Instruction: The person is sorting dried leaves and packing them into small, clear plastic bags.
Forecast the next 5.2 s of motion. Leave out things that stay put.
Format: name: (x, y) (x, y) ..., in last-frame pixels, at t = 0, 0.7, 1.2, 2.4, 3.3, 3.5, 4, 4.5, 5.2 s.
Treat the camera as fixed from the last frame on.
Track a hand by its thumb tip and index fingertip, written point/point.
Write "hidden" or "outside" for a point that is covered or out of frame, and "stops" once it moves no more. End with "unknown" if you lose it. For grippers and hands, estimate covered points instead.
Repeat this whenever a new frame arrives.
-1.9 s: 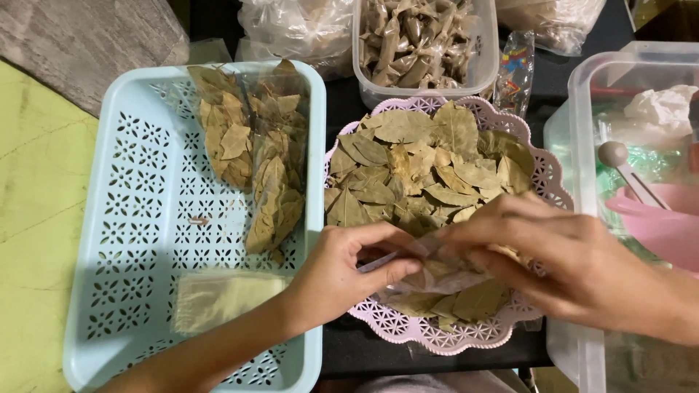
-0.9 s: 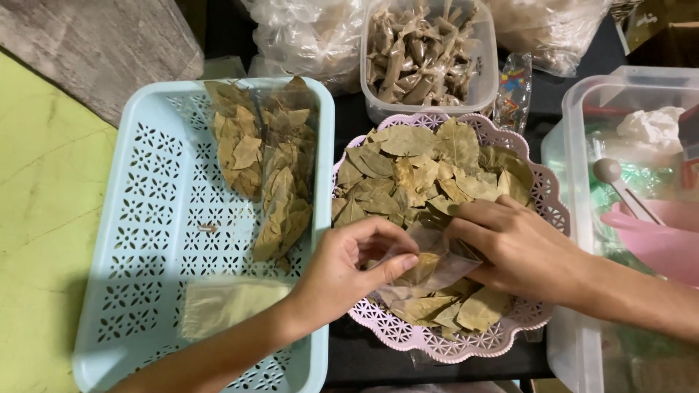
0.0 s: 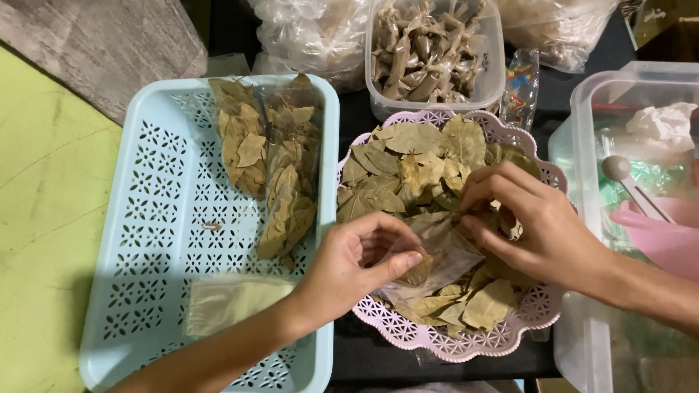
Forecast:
small clear plastic bag: (428, 261) (430, 265) (428, 263) (427, 262) (432, 276) (432, 277) (431, 274) (424, 271) (416, 251)
long olive dried leaf: (446, 222) (450, 214) (450, 233) (531, 192) (470, 261) (452, 266) (432, 273) (420, 276) (405, 265)
left hand: (412, 265)/(415, 247) (415, 269)/(416, 248) (416, 268)/(417, 248) (415, 266)/(418, 248) (419, 281)/(431, 259) (419, 278)/(429, 259) (422, 273)/(423, 257) (414, 262)/(419, 249) (402, 243)/(400, 225)
right hand: (472, 223)/(465, 210) (502, 207)/(490, 189) (497, 221)/(482, 210) (610, 164)/(618, 146) (524, 271)/(508, 242) (500, 268)/(487, 254) (479, 255)/(465, 245) (473, 247)/(455, 237) (486, 231)/(470, 218)

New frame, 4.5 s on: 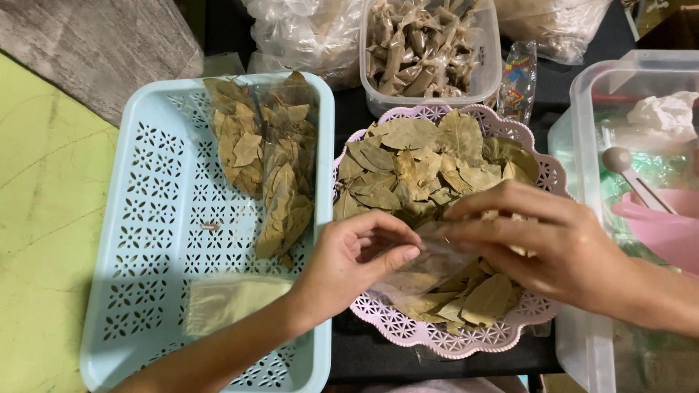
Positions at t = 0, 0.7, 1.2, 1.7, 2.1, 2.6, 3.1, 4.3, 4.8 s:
small clear plastic bag: (421, 265) (413, 246) (406, 246) (406, 248) (407, 249) (406, 252) (405, 257) stops
long olive dried leaf: (417, 271) (402, 260) (399, 255) (399, 269) stops
small bunch of dried bay leaves: hidden hidden (472, 233) (482, 221) (497, 182) (464, 186) (437, 194) (437, 212) (448, 199)
left hand: (411, 257)/(415, 244) (398, 238)/(396, 220) (389, 229)/(391, 214) (401, 245)/(392, 217) (400, 246)/(392, 216) (399, 244)/(391, 215) (397, 243)/(391, 216) (402, 247)/(397, 223) (399, 243)/(393, 224)
right hand: (470, 241)/(451, 231) (484, 225)/(468, 212) (482, 256)/(474, 236) (515, 236)/(511, 213) (532, 189)/(540, 167) (480, 199)/(477, 177) (445, 200)/(428, 174) (448, 235)/(422, 186) (472, 215)/(465, 164)

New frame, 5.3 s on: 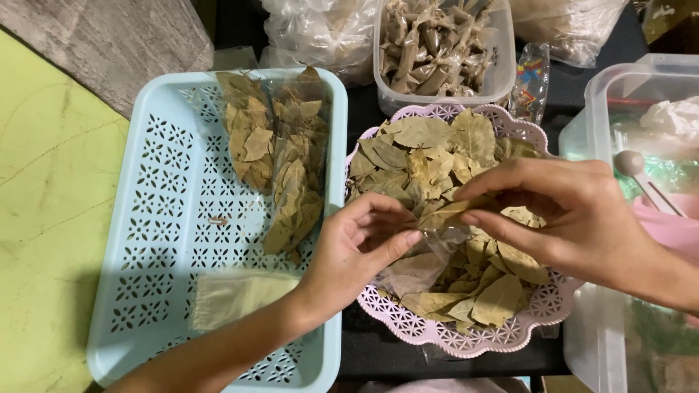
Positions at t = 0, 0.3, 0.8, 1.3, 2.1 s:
small bunch of dried bay leaves: (457, 211) (457, 205) (484, 191) (490, 200) (480, 216)
right hand: (471, 221)/(463, 204) (480, 207)/(465, 190) (492, 205)/(487, 169) (503, 212)/(491, 171) (489, 223)/(481, 188)

